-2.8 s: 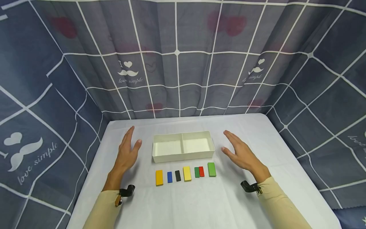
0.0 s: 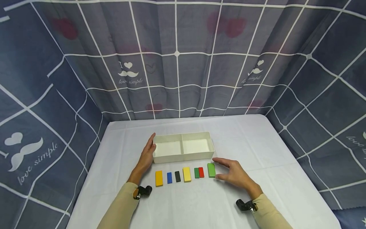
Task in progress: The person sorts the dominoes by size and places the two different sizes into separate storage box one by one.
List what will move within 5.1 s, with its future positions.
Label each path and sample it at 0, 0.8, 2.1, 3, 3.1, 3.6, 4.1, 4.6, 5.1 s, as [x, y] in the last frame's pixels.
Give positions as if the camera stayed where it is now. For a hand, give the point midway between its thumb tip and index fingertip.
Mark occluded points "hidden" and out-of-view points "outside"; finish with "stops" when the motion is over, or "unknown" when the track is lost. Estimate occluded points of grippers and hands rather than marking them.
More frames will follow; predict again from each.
large light green domino: [212, 170] [211, 170] [214, 163] [212, 146] [211, 145] [204, 141] [198, 141] [193, 143] [189, 144]
right hand: [214, 170] [212, 172] [215, 165] [213, 147] [213, 146] [205, 142] [198, 142] [192, 143] [188, 144]

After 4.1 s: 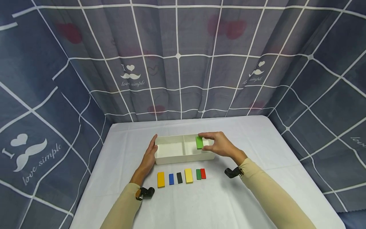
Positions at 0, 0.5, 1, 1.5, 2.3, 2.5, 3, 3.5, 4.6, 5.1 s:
large light green domino: [200, 142] [194, 144] [190, 145] [189, 147] stops
right hand: [200, 143] [194, 144] [189, 145] [187, 147] [185, 150] [185, 150] [186, 148] [189, 144] [197, 152] [198, 160]

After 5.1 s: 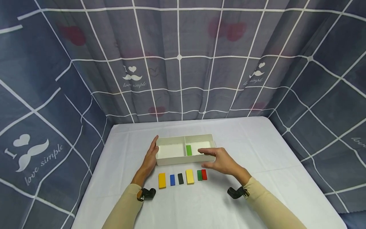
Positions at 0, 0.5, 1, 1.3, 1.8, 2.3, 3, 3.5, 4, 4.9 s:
large yellow domino: [190, 177] [190, 177] [190, 177] [190, 177] [189, 176] [190, 177] [189, 176] [190, 172] [193, 165] [200, 148]
right hand: [199, 160] [196, 167] [192, 172] [191, 176] [189, 178] [189, 178] [189, 177] [190, 174] [192, 167] [200, 149]

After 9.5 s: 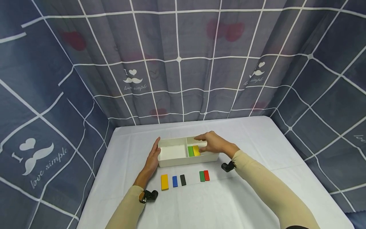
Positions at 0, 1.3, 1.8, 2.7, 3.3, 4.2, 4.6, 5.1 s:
large orange domino: [165, 183] [165, 183] [165, 183] [165, 183] [165, 183] [166, 181] [169, 176] [178, 165]
right hand: [196, 146] [189, 154] [179, 164] [167, 179] [163, 185] [164, 183] [168, 177] [177, 166]

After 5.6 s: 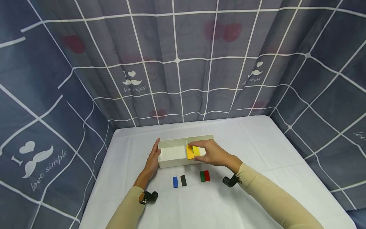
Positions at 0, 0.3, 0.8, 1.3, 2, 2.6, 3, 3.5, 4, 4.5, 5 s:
large orange domino: [190, 152] [197, 148] [202, 146] [202, 148] stops
right hand: [190, 154] [197, 149] [202, 147] [201, 149] [201, 150] [200, 150] [199, 149] [200, 140] [210, 131] [214, 134] [212, 138]

